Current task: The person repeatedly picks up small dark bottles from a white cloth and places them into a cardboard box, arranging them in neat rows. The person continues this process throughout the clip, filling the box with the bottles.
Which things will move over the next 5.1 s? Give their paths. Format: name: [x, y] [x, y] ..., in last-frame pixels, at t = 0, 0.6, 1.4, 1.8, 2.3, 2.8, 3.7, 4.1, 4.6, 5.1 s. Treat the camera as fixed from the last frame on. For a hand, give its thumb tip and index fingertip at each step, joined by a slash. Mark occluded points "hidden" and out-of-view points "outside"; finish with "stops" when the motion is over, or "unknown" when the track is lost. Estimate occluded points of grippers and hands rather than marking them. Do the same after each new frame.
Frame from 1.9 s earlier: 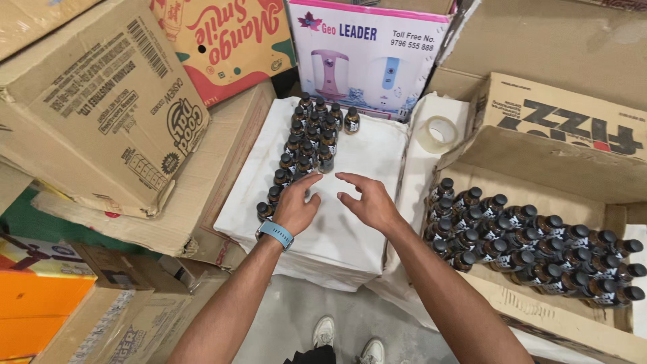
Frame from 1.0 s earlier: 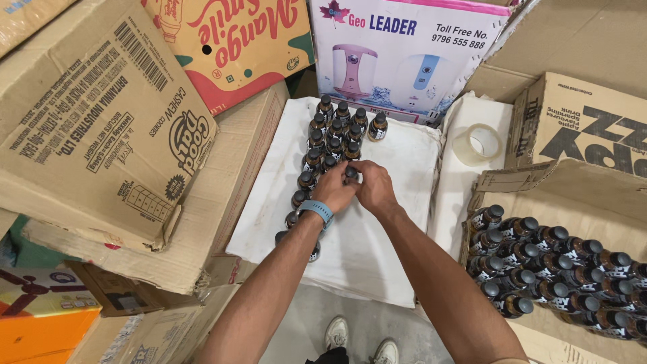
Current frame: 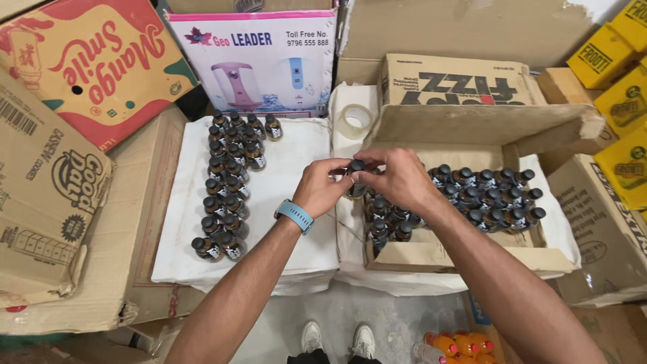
small dark bottle with black cap: [356, 178] [450, 218] [424, 232] [427, 234] stops
small dark bottle with black cap: [255, 156] [255, 156] [255, 156] [255, 156] [255, 156] [255, 156] [252, 156] [257, 159] [268, 167] [312, 168]
left hand: [357, 177]/[355, 161] [448, 216]/[450, 196] [414, 225]/[422, 218] [414, 227]/[422, 216] [406, 218]/[416, 203] [341, 211]/[342, 183] [247, 148]/[238, 145] [247, 134]/[241, 140] [249, 139]/[242, 143] [292, 138]/[278, 127]
right hand: [358, 174]/[354, 156] [459, 222]/[453, 201] [431, 241]/[423, 223] [441, 237]/[429, 227] [444, 217]/[430, 204] [365, 197]/[357, 175] [252, 162]/[253, 143] [245, 154]/[244, 152] [259, 165]/[255, 155] [317, 163]/[313, 140]

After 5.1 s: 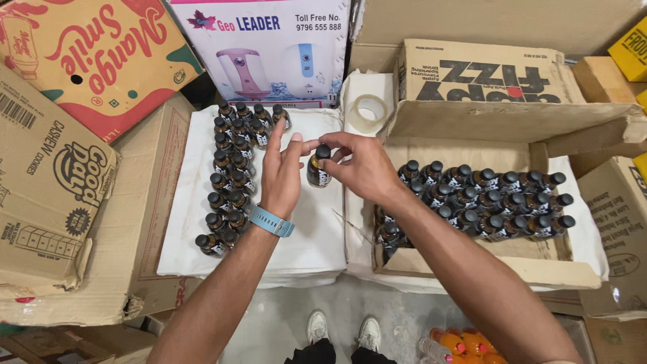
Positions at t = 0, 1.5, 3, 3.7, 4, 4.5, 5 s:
small dark bottle with black cap: [319, 166] [466, 240] hidden [469, 246] stops
small dark bottle with black cap: [259, 132] [259, 132] [259, 132] [259, 132] [258, 134] [272, 144] [300, 152]
left hand: [297, 136]/[283, 122] [503, 218]/[476, 206] [358, 197]/[351, 163] [264, 143]/[253, 136] [224, 111]/[243, 123] [223, 120]/[251, 131] [286, 127]/[294, 132]
right hand: [325, 164]/[321, 138] [476, 257]/[470, 237] [384, 194]/[382, 167] [278, 158]/[281, 137] [258, 142]/[258, 122] [268, 144]/[260, 134] [296, 151]/[293, 140]

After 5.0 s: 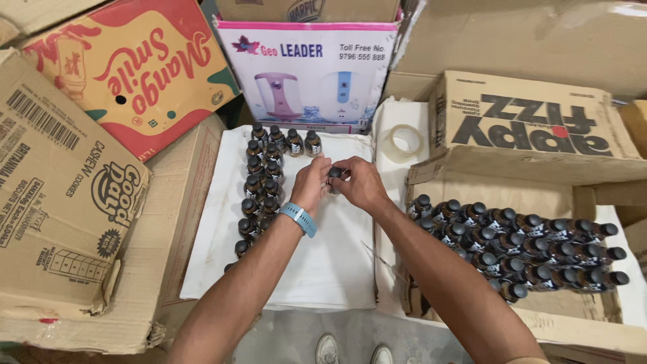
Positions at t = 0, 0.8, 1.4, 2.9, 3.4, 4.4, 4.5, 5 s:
small dark bottle with black cap: [335, 179] [521, 248] [581, 301] hidden [555, 320] stops
small dark bottle with black cap: [266, 277] [266, 277] [266, 277] [266, 277] [264, 279] [260, 284] [262, 286] [306, 297]
left hand: [326, 155]/[331, 159] [539, 210]/[520, 217] [613, 263]/[579, 270] [485, 259]/[485, 226] [332, 237]/[329, 203] [252, 285]/[256, 271] [252, 290]/[262, 274] [298, 291]/[299, 271]
right hand: [333, 180]/[331, 167] [537, 260]/[531, 233] [597, 312]/[586, 284] [527, 269]/[521, 235] [385, 231]/[381, 200] [267, 275]/[256, 261] [271, 279]/[260, 267] [307, 286]/[301, 270]

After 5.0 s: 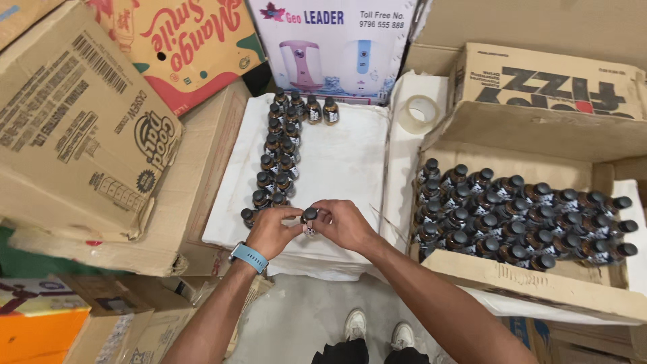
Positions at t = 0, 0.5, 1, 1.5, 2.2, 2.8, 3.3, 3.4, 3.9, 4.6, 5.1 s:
small dark bottle with black cap: [309, 221] [446, 206] [643, 261] outside [599, 274] [566, 270] stops
left hand: [304, 224]/[306, 209] [432, 205]/[438, 189] [595, 242]/[598, 224] [590, 267]/[596, 255] [552, 264]/[556, 258] [562, 270]/[569, 250] [527, 260]/[527, 218] [502, 255]/[504, 212] [374, 241]/[371, 202] [280, 223]/[270, 193] [284, 228]/[269, 199]
right hand: [313, 223]/[309, 210] [437, 207]/[433, 185] [608, 245]/[601, 227] [625, 275]/[614, 257] [573, 267]/[558, 256] [600, 269]/[583, 253] [589, 259]/[570, 221] [571, 255]/[552, 216] [427, 225]/[416, 194] [288, 213]/[283, 189] [279, 215]/[270, 198]

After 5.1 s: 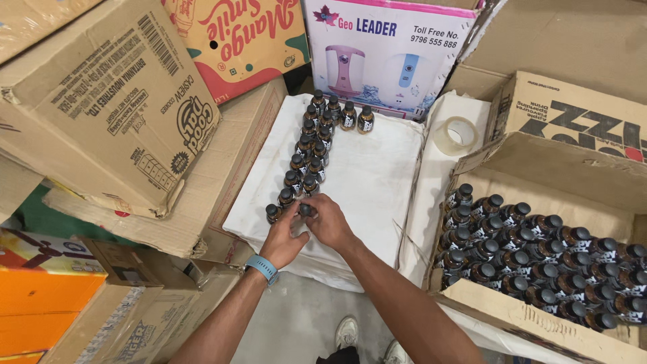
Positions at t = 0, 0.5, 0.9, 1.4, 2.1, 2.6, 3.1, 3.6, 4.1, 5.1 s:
small dark bottle with black cap: [305, 212] [333, 214] [408, 217] [571, 264] outside [638, 333] stops
left hand: [310, 233]/[299, 201] [328, 220]/[330, 195] [408, 218]/[411, 196] [582, 266]/[590, 241] outside [639, 334]/[644, 321] [644, 340]/outside outside [570, 298]/[585, 261] [307, 227]/[309, 200]
right hand: [305, 218]/[299, 199] [337, 216]/[334, 197] [423, 223]/[423, 198] [607, 280]/[611, 252] outside outside outside outside [618, 291]/[614, 257] [332, 222]/[330, 200]

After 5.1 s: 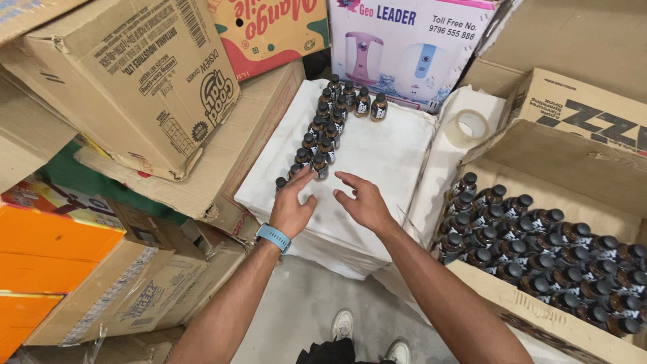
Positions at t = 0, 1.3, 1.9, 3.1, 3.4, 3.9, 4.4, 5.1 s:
small dark bottle with black cap: [282, 186] [294, 199] [363, 192] outside outside outside outside outside
left hand: [313, 197]/[317, 172] [291, 204]/[291, 185] [366, 194]/[368, 177] outside outside outside outside outside
right hand: [337, 194]/[337, 174] [293, 203]/[290, 191] [364, 195]/[363, 182] outside outside outside outside outside

